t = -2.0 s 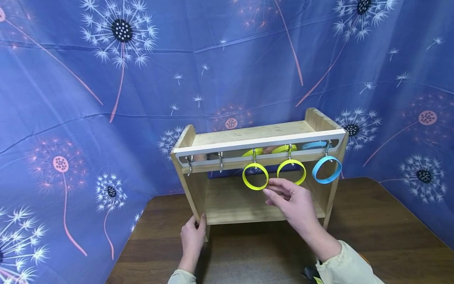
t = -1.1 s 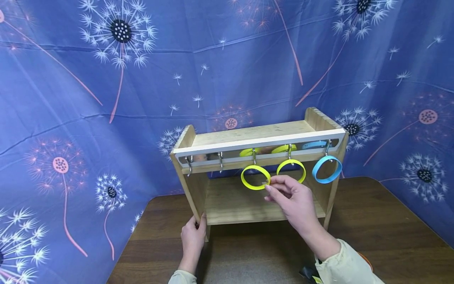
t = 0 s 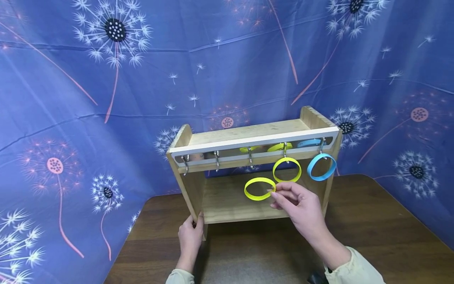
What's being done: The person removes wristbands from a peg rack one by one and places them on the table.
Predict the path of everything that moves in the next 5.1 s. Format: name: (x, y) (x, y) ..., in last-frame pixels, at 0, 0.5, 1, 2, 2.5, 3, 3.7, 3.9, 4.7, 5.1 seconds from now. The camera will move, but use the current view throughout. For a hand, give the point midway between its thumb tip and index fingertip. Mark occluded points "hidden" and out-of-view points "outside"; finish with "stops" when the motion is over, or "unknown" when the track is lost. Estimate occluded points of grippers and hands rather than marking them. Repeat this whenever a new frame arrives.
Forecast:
yellow wristband: (260, 189) (269, 197) (280, 203) (304, 217) (304, 227) (304, 236) (304, 249) (304, 250) (307, 253) (307, 253)
right hand: (278, 194) (288, 201) (299, 209) (324, 223) (324, 232) (323, 241) (321, 252) (322, 253) (325, 257) (327, 258)

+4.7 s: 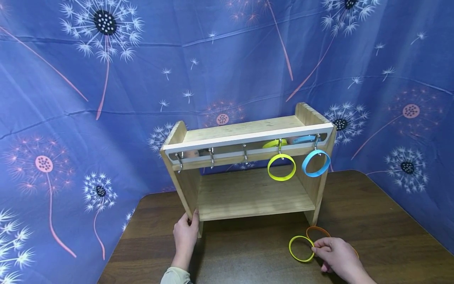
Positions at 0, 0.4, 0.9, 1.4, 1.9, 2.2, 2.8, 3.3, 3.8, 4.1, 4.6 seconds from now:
right hand: (318, 252) (321, 253) (319, 243) (316, 227) (314, 219) (313, 215) (308, 206) (307, 198) (304, 193) (304, 191) (300, 187)

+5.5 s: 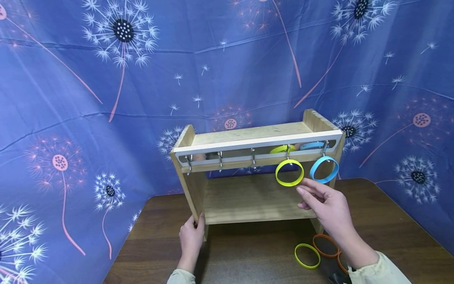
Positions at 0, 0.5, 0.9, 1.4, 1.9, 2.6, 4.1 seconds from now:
yellow wristband: (289, 173) (289, 173) (288, 173) (287, 173) (288, 175) (294, 190) (315, 231)
right hand: (305, 186) (304, 185) (303, 185) (305, 182) (305, 185) (313, 194) (336, 237)

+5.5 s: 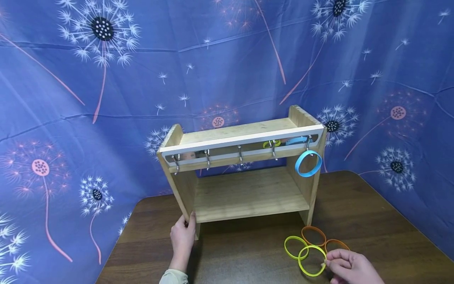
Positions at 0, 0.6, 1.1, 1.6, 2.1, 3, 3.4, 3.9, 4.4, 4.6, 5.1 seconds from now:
yellow wristband: (312, 260) (314, 270) stops
right hand: (332, 268) (335, 277) unknown

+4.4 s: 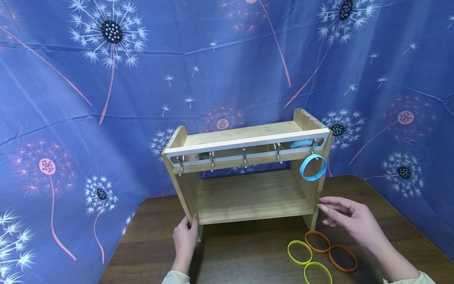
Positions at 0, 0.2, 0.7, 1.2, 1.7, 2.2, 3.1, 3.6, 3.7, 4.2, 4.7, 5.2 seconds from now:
blue wristband: (314, 167) (314, 167) (314, 167) (314, 167) (314, 167) (314, 168) (317, 168) (320, 170) (319, 170) (326, 180) (332, 193) (336, 207)
right hand: (329, 206) (328, 205) (327, 197) (325, 187) (324, 180) (328, 179) (337, 177) (338, 177) (339, 179) (345, 188) (353, 202) (358, 216)

